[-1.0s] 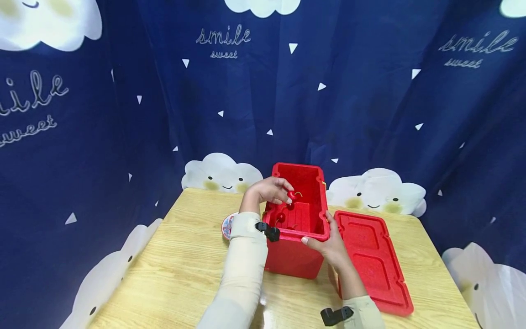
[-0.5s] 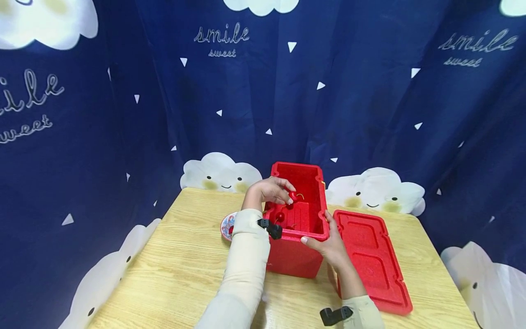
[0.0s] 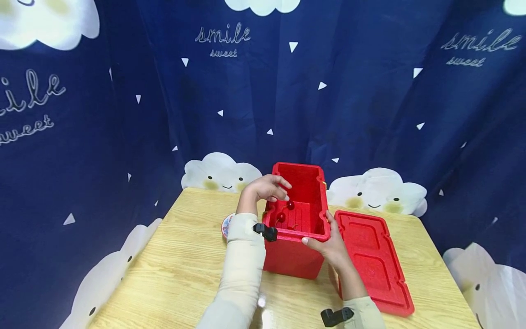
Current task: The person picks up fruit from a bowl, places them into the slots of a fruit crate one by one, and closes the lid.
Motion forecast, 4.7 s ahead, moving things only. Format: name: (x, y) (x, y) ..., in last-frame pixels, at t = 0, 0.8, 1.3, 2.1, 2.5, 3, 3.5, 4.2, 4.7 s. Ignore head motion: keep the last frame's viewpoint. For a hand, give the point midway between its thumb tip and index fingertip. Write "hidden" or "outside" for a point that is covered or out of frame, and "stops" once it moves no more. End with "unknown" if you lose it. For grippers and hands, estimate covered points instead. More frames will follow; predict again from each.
left hand: (291, 194) (273, 202) (262, 206) (253, 219) (247, 223) (247, 226) stops

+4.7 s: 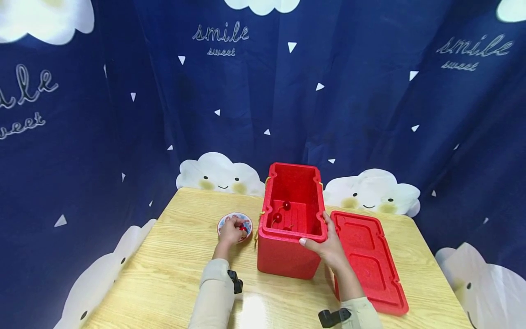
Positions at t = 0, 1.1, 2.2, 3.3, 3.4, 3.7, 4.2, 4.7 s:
near-black cherry: hidden (243, 226) (249, 213) (263, 191) (265, 191) (271, 191) (280, 196) (284, 199)
left hand: (247, 228) (249, 228) (253, 211) (266, 192) (268, 191) (274, 191) (282, 196) (288, 199)

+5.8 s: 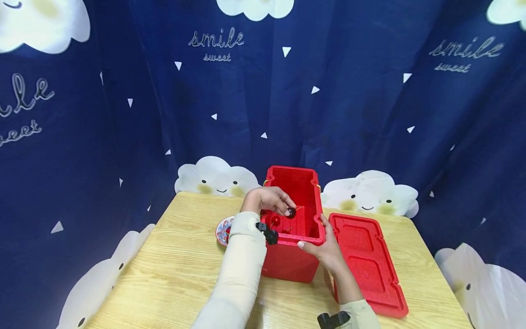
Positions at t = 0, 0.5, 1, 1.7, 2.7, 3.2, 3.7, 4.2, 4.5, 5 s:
left hand: (294, 212) (288, 207) (276, 208) (256, 214) (238, 229) (236, 229) (241, 228) (243, 229) stops

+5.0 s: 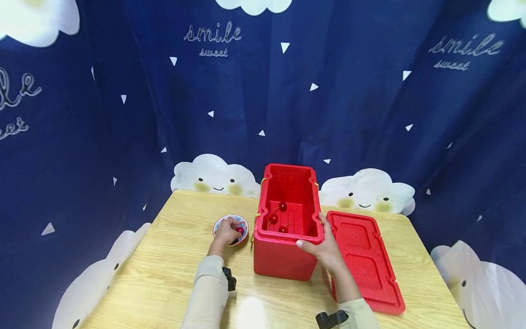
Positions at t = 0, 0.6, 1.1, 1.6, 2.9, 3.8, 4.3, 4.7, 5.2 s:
red cherry: (239, 230) (240, 230) (238, 223) (243, 216) (254, 199) (270, 195) (278, 198) (282, 201) (287, 204)
left hand: (242, 230) (244, 231) (242, 223) (246, 216) (257, 200) (274, 196) (281, 199) (285, 201) (290, 204)

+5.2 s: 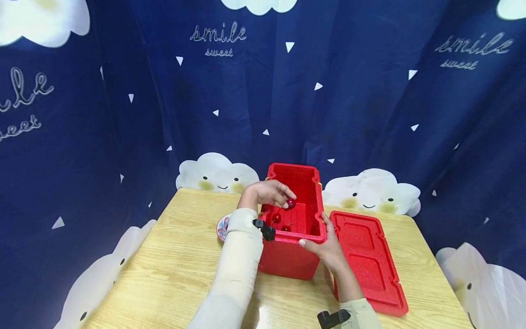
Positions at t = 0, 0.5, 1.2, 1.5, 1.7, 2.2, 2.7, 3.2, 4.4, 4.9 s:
left hand: (293, 203) (294, 205) (279, 203) (273, 209) (268, 210) (257, 213) (248, 223) (243, 229) (246, 228) (248, 228)

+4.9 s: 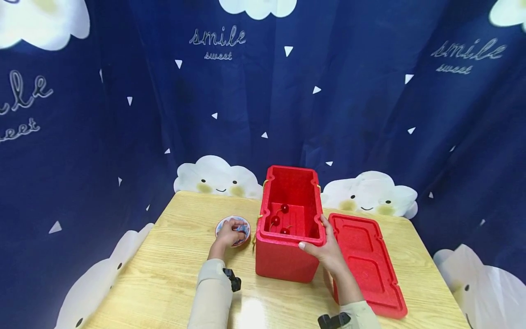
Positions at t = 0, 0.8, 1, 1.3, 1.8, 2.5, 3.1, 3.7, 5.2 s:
dark red cherry: (240, 236) (242, 232) (244, 231) (244, 231) (244, 230) (248, 225) (252, 224) (261, 214) (281, 197)
left hand: (247, 230) (246, 231) (247, 232) (247, 233) (248, 230) (251, 226) (253, 224) (262, 215) (281, 199)

